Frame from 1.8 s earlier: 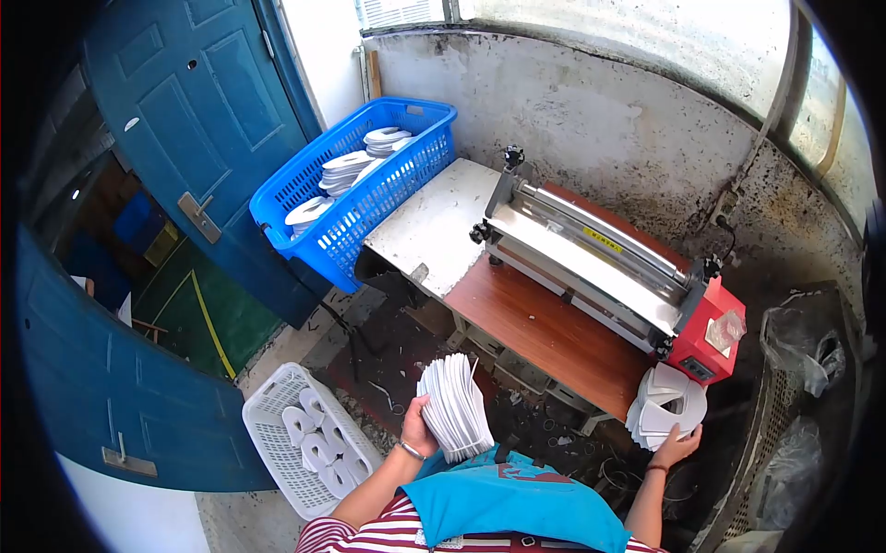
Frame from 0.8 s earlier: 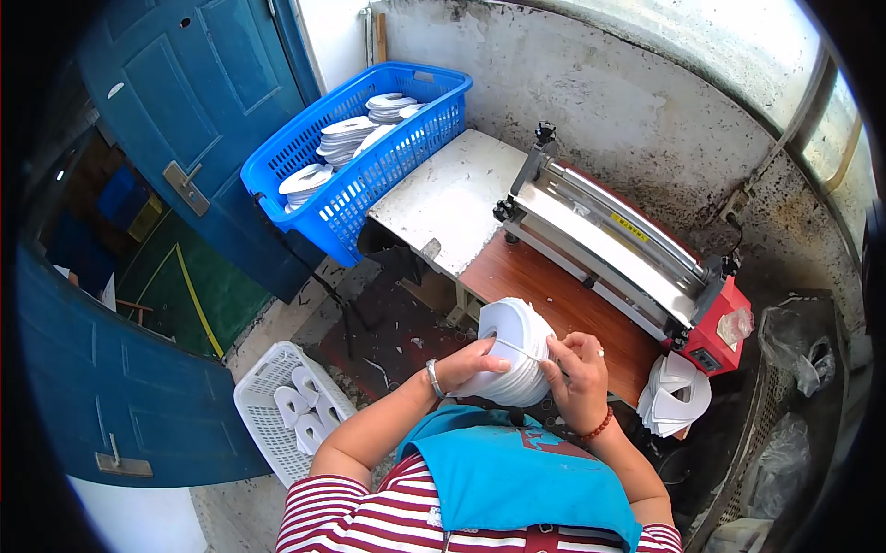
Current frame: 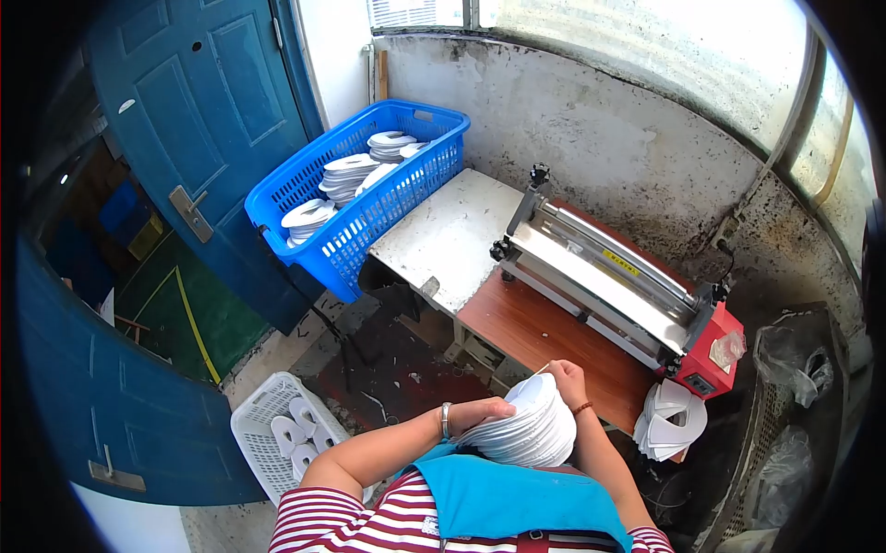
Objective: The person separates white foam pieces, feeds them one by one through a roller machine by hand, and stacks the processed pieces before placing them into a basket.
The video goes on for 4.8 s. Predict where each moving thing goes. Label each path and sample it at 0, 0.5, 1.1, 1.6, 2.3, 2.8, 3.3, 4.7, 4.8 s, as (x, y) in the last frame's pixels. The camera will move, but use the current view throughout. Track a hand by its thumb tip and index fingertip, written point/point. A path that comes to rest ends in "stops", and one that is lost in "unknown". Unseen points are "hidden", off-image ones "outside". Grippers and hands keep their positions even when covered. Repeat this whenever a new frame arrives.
thick stack of white foam pieces: (526, 422) (526, 429) (522, 423) (527, 420) (512, 395) (520, 390) (546, 384) (584, 370) (583, 371)
rubber band: (541, 371) (572, 390) (604, 411) (633, 403) stops
left hand: (511, 409)/(532, 424) (508, 415)/(528, 434) (501, 416)/(521, 426) (496, 402)/(522, 417) (497, 356)/(529, 380) (501, 340)/(522, 362) (534, 353)/(541, 364) (569, 356)/(579, 369) (565, 365)/(583, 374)
right hand: (554, 360)/(549, 369) (513, 380)/(507, 385) (617, 407)/(616, 408) (644, 396)/(648, 390) (529, 413)/(547, 342) (525, 386)/(551, 358) (560, 375)/(565, 371) (604, 370)/(596, 360) (599, 369)/(594, 359)

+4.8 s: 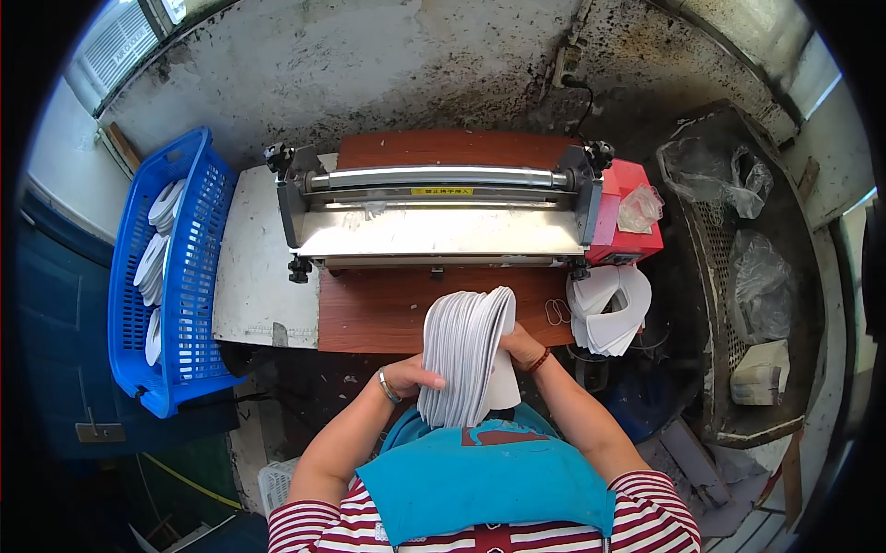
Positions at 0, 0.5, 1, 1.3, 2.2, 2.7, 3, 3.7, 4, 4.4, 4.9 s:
thick stack of white foam pieces: (468, 355) (464, 363) (459, 371) (463, 374) (450, 381) (416, 357) (471, 332) (494, 316) (493, 317) (488, 314) (488, 309)
single white foam piece: hidden hidden hidden hidden hidden hidden hidden hidden hidden (495, 290) (558, 289)
left hand: (438, 385)/(470, 357) (445, 411)/(469, 369) (448, 428)/(465, 379) (449, 433)/(466, 381) (419, 427)/(457, 386) (453, 403)/(439, 360) (510, 353)/(486, 335) (506, 335)/(495, 316) (470, 335)/(460, 304) (466, 337)/(462, 307) (461, 327)/(460, 305)
right hand: (486, 339)/(476, 317) (486, 350)/(504, 307) (491, 371)/(516, 369) (491, 383)/(506, 383) (500, 403)/(528, 405) (453, 376)/(450, 335) (511, 324)/(500, 312) (516, 314)/(528, 293) (514, 316)/(525, 294) (514, 319)/(518, 310) (587, 313)/(594, 306)

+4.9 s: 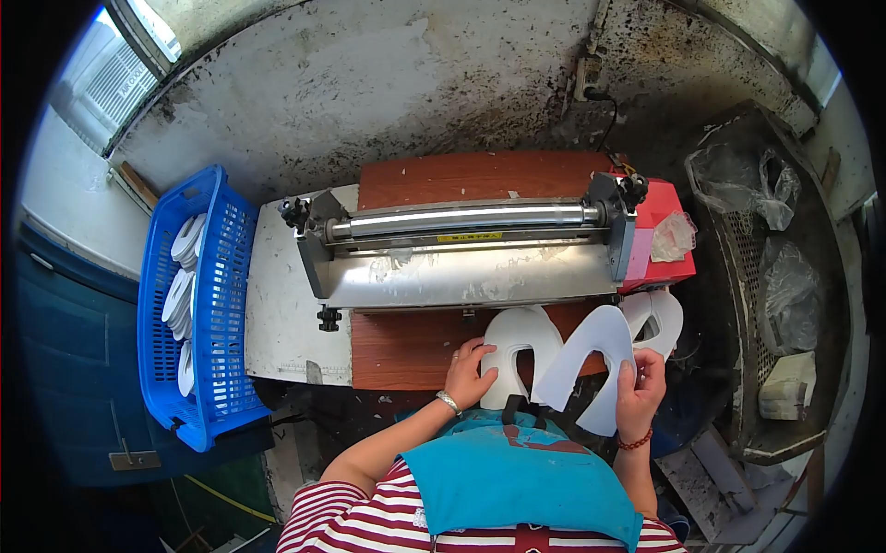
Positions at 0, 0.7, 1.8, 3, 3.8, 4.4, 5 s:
thick stack of white foam pieces: (521, 354) (530, 356) (526, 357) (503, 359) stops
single white foam piece: (591, 359) (647, 314) (647, 314) hidden hidden hidden hidden
bunch of white foam pieces: hidden hidden hidden (556, 342) (520, 303) (508, 295) (500, 294)
left hand: (494, 369)/(492, 347) (494, 341)/(488, 336) (494, 337)/(494, 323) (573, 203)/(565, 203) (549, 198)/(537, 206) (510, 198)/(498, 206) (480, 160)/(501, 151)
right hand: (619, 363)/(626, 356) (646, 291)/(651, 280) (582, 328)/(592, 323) (565, 369)/(583, 351) (551, 305)/(548, 302) (539, 270)/(531, 285) (533, 270)/(534, 285)

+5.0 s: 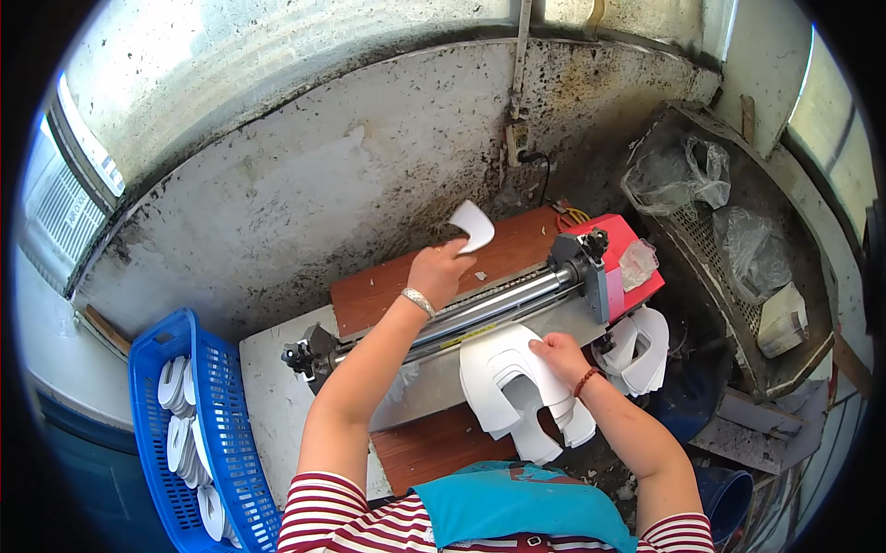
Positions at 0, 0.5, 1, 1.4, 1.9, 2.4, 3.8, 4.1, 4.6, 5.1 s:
thick stack of white foam pieces: (543, 434) (543, 434) (543, 434) (543, 434) (543, 434) (540, 413) (542, 433) stops
bunch of white foam pieces: (509, 373) (513, 375) (518, 379) (515, 381) (494, 360) (437, 258) (462, 269) (449, 269) (455, 226) (465, 247)
bunch of white foam pieces: hidden hidden hidden hidden hidden hidden (516, 386) (499, 371) (508, 374) (516, 383)
left hand: (459, 264)/(475, 251) (435, 241)/(447, 224) (434, 236)/(439, 217) (457, 276)/(456, 265) (468, 297)/(466, 288) (415, 245)/(413, 216) (444, 259)/(448, 242) (456, 285)/(460, 282) (439, 248)/(454, 231) (444, 241)/(448, 218)
right hand: (531, 343)/(536, 355) (533, 350)/(536, 358) (536, 354)/(537, 358) (531, 347)/(533, 348) (522, 330)/(532, 328) (558, 410)/(572, 387) (541, 368)/(539, 371) (529, 354)/(528, 364) (533, 350)/(535, 358) (537, 361)/(538, 350)

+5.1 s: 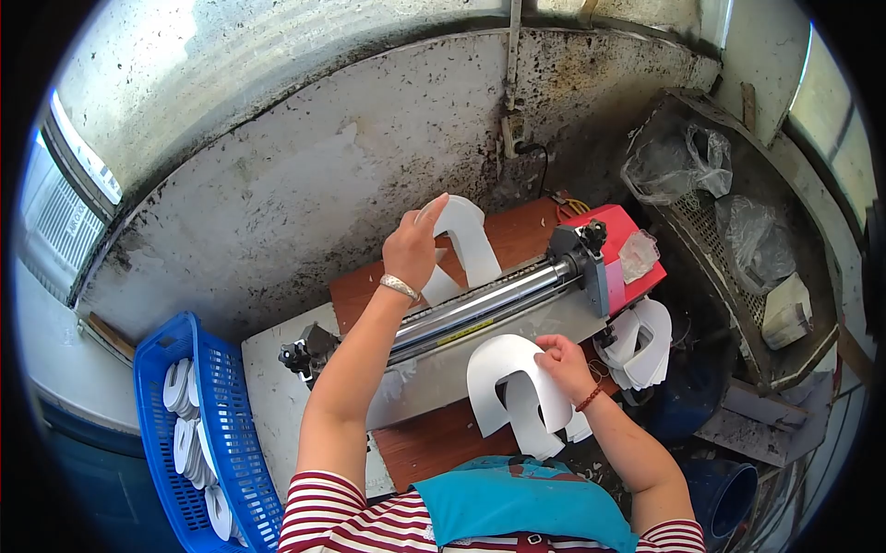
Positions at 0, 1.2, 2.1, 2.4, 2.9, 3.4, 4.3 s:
bunch of white foam pieces: (460, 242) (250, 359) (299, 410) stops
left hand: (438, 237)/(441, 214) (264, 396)/(258, 380) (478, 294)/(471, 283) (532, 271)/(522, 275) (497, 279)/(492, 284) (450, 249)/(463, 232) (448, 261)/(450, 241)
right hand: (535, 357)/(537, 346) (562, 404)/(572, 385) (559, 381)/(554, 376) (555, 378)/(546, 371) (538, 349)/(533, 363) (538, 358)/(536, 364) (534, 350)/(536, 360)

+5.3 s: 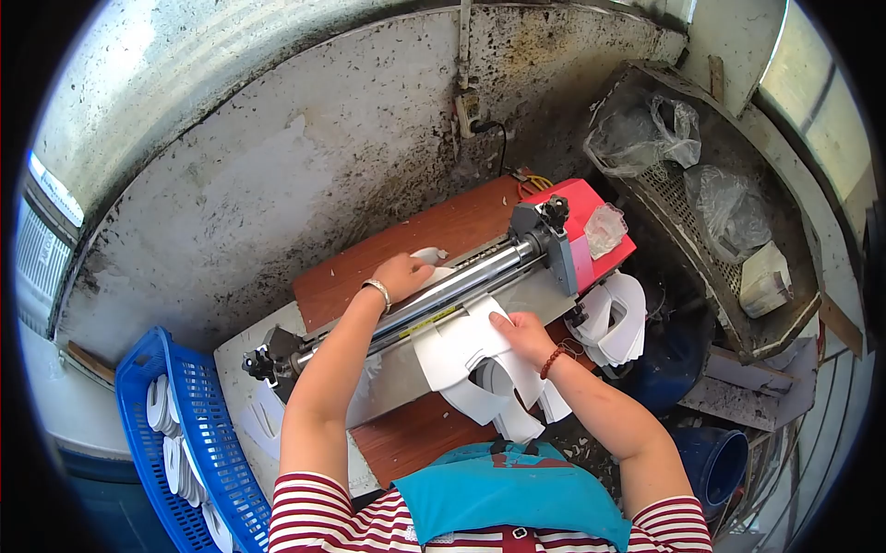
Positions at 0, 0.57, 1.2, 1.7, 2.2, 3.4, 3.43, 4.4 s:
thick stack of white foam pieces: (523, 413) (523, 413) (523, 413) (523, 413) (515, 391) (497, 420) stops
bunch of white foam pieces: (473, 355) (467, 352) (471, 354) (460, 347) (338, 232) (268, 427) stops
bunch of white foam pieces: hidden hidden hidden hidden hidden (519, 402) (520, 394) (494, 367)
left hand: (412, 268)/(420, 257) (430, 276)/(430, 273) (420, 273)/(420, 267) (413, 269)/(423, 258) (299, 234)/(281, 194) (326, 392)/(320, 373) (343, 377)/(337, 355) (482, 257)/(476, 262)
right hand: (491, 322)/(495, 336) (490, 320)/(496, 333) (493, 319)/(499, 329) (489, 317)/(492, 307) (545, 386)/(556, 361) (553, 409)/(550, 387) (555, 402)/(552, 382) (529, 352)/(520, 358)

